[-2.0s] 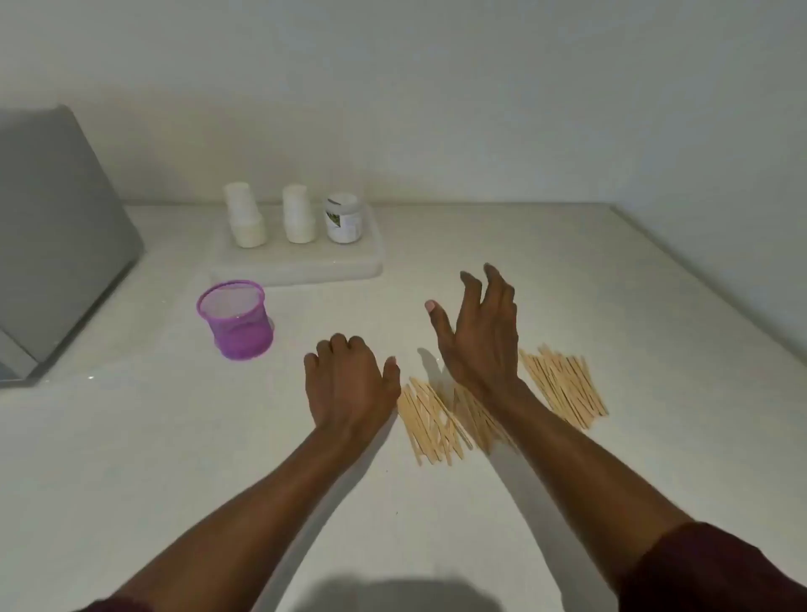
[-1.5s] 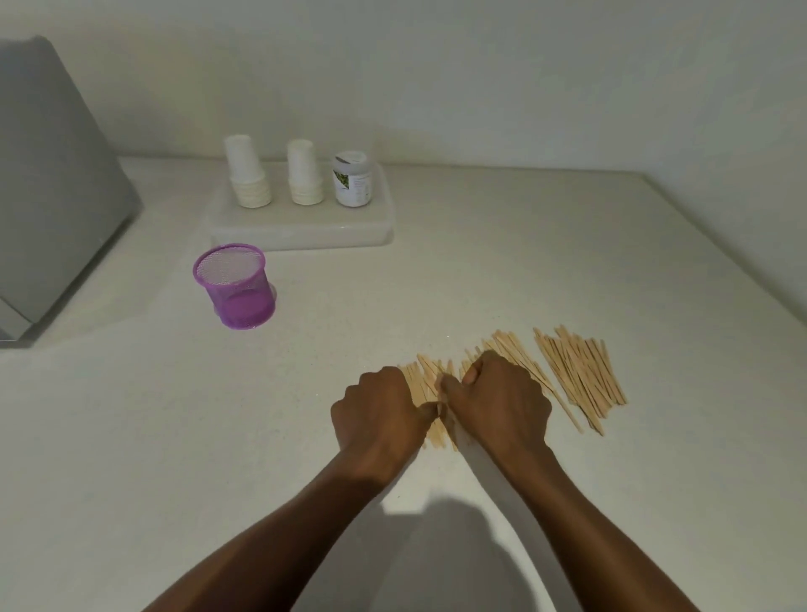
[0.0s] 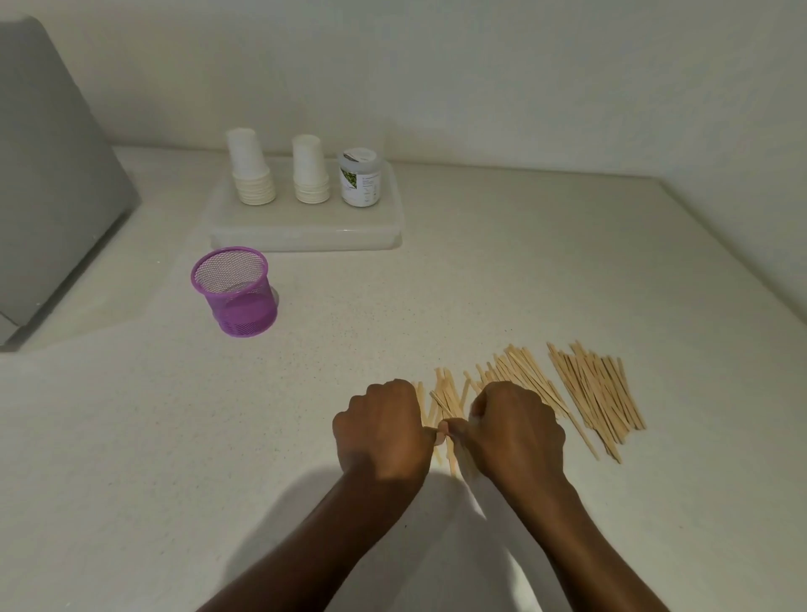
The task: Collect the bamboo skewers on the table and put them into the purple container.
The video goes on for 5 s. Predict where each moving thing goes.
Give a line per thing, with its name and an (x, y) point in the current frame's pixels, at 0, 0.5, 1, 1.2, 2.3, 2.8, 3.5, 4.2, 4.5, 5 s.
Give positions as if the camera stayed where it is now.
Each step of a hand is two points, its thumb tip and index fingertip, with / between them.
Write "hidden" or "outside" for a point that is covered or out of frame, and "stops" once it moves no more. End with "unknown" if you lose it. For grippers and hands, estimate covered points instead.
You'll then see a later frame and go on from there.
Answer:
bunch of bamboo skewers: (424, 406) (428, 399) hidden hidden (215, 208) (199, 234) (233, 284) stops
bunch of bamboo skewers: (450, 404) (456, 400) (457, 395) (453, 392) (321, 251) (229, 205) hidden hidden hidden hidden
small bunch of bamboo skewers: hidden hidden hidden hidden (400, 435) (400, 435) (400, 435) (400, 435) (425, 408) (431, 395)
bunch of bamboo skewers: (494, 395) (494, 395) (494, 395) (494, 395) (494, 395) (494, 395) (494, 395) (494, 395) (494, 395) (467, 400)
left hand: (444, 417)/(403, 412) (427, 411)/(407, 414) (415, 401)/(415, 400) (407, 402)/(411, 404) (213, 197)/(203, 201) (189, 225)/(181, 229) (195, 258)/(177, 252) (436, 425)/(386, 402) (406, 410)/(399, 416) (403, 403)/(405, 407)
right hand: (439, 414)/(474, 423) (459, 417)/(478, 425) (453, 410)/(477, 416) (467, 402)/(479, 413) (319, 254)/(327, 250) (230, 210)/(239, 204) (287, 251)/(281, 245) (475, 381)/(488, 382) (438, 397)/(507, 397) (461, 407)/(481, 411)

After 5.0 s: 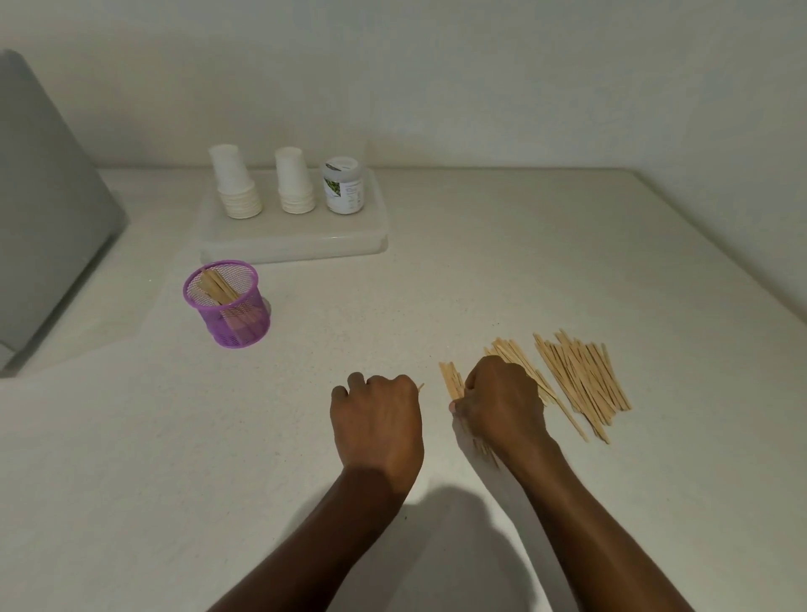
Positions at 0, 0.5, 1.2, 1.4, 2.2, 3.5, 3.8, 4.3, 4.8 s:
small bunch of bamboo skewers: (420, 389) (411, 385) (399, 380) (355, 349) (147, 229) hidden hidden hidden hidden
bunch of bamboo skewers: (459, 394) (456, 385) (460, 398) (444, 368) (210, 201) (223, 291) stops
left hand: (397, 400)/(399, 405) (404, 403)/(402, 405) (391, 397)/(387, 408) (372, 361)/(364, 372) (176, 246)/(177, 251) (187, 289)/(176, 295) (189, 293)/(180, 304) (190, 293)/(196, 326) (192, 292)/(194, 326)
right hand: (454, 401)/(473, 404) (459, 386)/(470, 387) (456, 389)/(455, 384) (438, 360)/(438, 346) (208, 202)/(206, 187) (244, 266)/(254, 248) (279, 241)/(271, 240) (242, 237)/(218, 225) (215, 245)/(220, 235)

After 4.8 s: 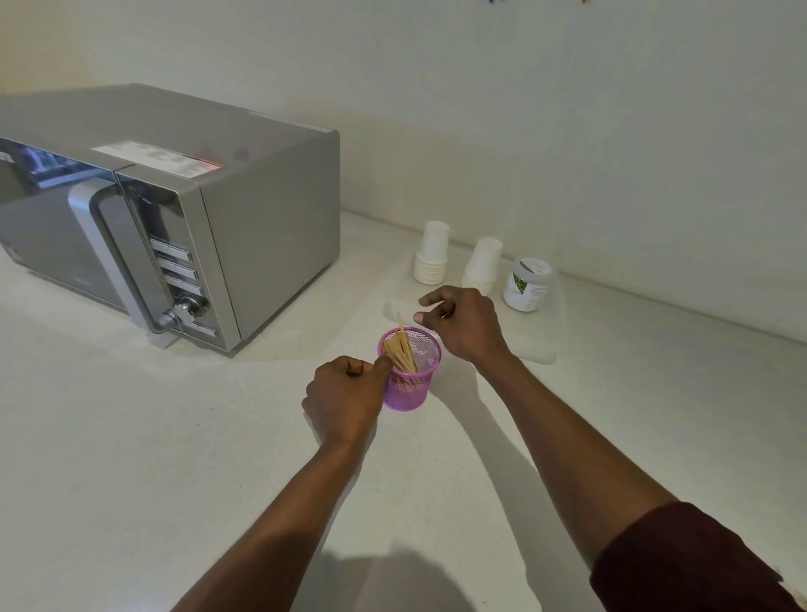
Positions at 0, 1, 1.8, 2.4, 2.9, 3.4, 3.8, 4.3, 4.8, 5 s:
small bunch of bamboo skewers: hidden outside outside (700, 610) (700, 601) (700, 593) (672, 549) (498, 334) (424, 320) (413, 309)
bunch of bamboo skewers: (702, 590) (702, 590) (702, 590) (714, 591) (711, 583) outside (735, 595) (576, 387) (456, 269) (448, 274)
left hand: (388, 352)/(379, 383) (425, 413)/(419, 471) outside/(638, 561) outside/(652, 579) (662, 589)/(669, 577) (651, 602)/(660, 593) (652, 543)/(649, 553) (488, 339)/(495, 342) (419, 321)/(419, 323) (410, 304)/(410, 307)
right hand: (417, 314)/(422, 305) (598, 420)/(597, 406) outside (686, 606)/outside (726, 608)/outside outside (734, 580)/(749, 580) (570, 387)/(583, 378) (455, 266)/(463, 259) (449, 272)/(457, 264)

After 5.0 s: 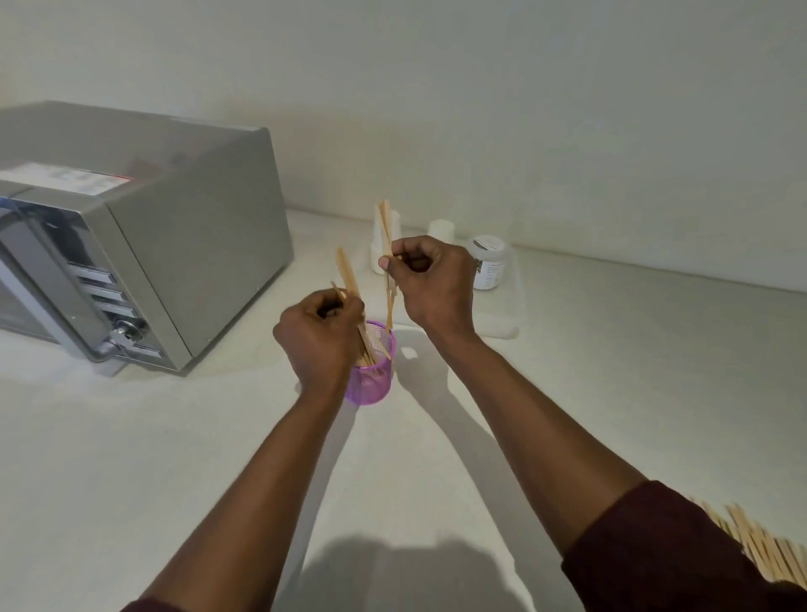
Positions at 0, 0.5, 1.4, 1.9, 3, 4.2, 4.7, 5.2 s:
small bunch of bamboo skewers: (354, 303) (361, 316) (362, 348) hidden hidden hidden hidden hidden
bunch of bamboo skewers: (388, 262) (384, 266) (369, 344) hidden hidden hidden hidden hidden
small bunch of bamboo skewers: hidden hidden (663, 522) (663, 522) (663, 522) (653, 527) (643, 493) (633, 459)
thick bunch of bamboo skewers: (741, 555) (741, 555) (741, 555) (741, 555) (741, 555) (740, 560) (743, 554) (716, 533)
left hand: (353, 298)/(353, 301) (358, 319)/(354, 316) (338, 305)/(330, 324) (340, 319)/(339, 321) (617, 486)/(560, 488) (611, 521)/(643, 528) (634, 534)/(654, 563) (635, 503)/(611, 506)
right hand: (387, 261)/(395, 251) (383, 265)/(391, 257) (380, 308)/(388, 299) (379, 336)/(362, 320) (787, 590)/outside (758, 589)/(778, 583) (753, 560)/(765, 558) (704, 514)/(719, 518)

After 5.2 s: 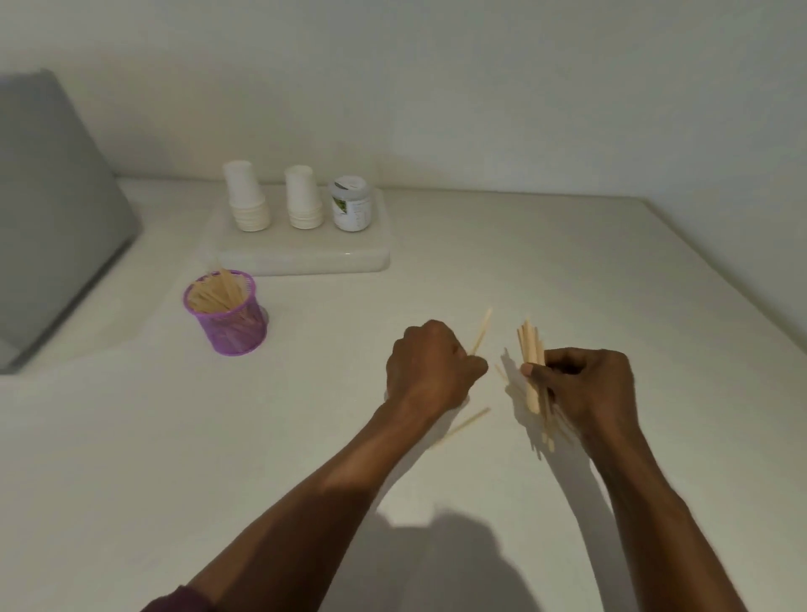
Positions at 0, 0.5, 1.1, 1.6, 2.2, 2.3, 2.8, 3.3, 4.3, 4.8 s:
small bunch of bamboo skewers: (478, 341) (243, 241) (196, 260) (202, 284) hidden hidden hidden hidden hidden hidden
thick bunch of bamboo skewers: (536, 377) (343, 284) (217, 236) (223, 277) (203, 292) (200, 293) (217, 290) (217, 290) hidden hidden
thick bunch of bamboo skewers: (524, 368) (524, 368) (524, 368) (524, 368) (524, 368) (524, 368) (524, 368) (524, 368) (567, 386) (550, 407)
left hand: (470, 369)/(452, 375) (234, 238)/(233, 242) (194, 267)/(190, 267) (191, 279)/(172, 275) (154, 254)/(194, 268) (147, 257)/(193, 270) (128, 247)/(142, 268) (420, 341)/(397, 365) (488, 391)/(481, 396) (487, 386)/(477, 397)
right hand: (521, 363)/(530, 363) (321, 277)/(331, 269) (205, 224)/(219, 214) (207, 259)/(217, 243) (190, 262)/(181, 248) (189, 273)/(181, 252) (310, 231)/(299, 225) (545, 346)/(551, 341) (512, 393)/(580, 398) (532, 405)/(541, 406)

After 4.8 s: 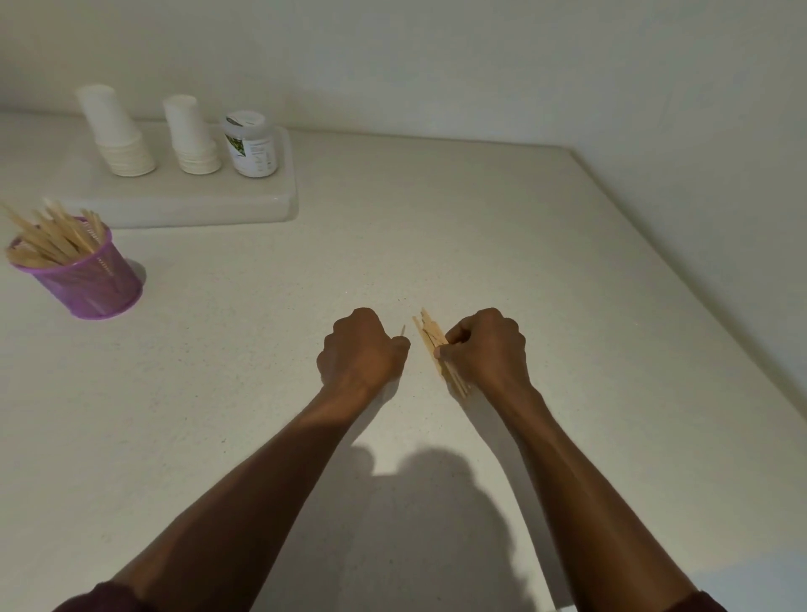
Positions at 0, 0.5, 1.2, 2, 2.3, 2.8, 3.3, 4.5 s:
few bamboo skewers: hidden (447, 369) (438, 363) (427, 356) (426, 351) (441, 343) (332, 290) hidden
thick bunch of bamboo skewers: (441, 353) (491, 355) (512, 368) (496, 372) (492, 371) (479, 368) (403, 339) (20, 200)
left hand: (393, 338)/(380, 349) (416, 345)/(415, 351) (421, 348)/(435, 350) (427, 369)/(395, 370) (405, 352)/(398, 357) (403, 342)/(407, 358) (329, 317)/(330, 321) outside
right hand: (440, 354)/(448, 354) (481, 344)/(492, 341) (499, 354)/(511, 351) (486, 361)/(493, 357) (481, 361)/(488, 356) (469, 355)/(477, 354) (397, 328)/(400, 317) (24, 186)/(25, 169)

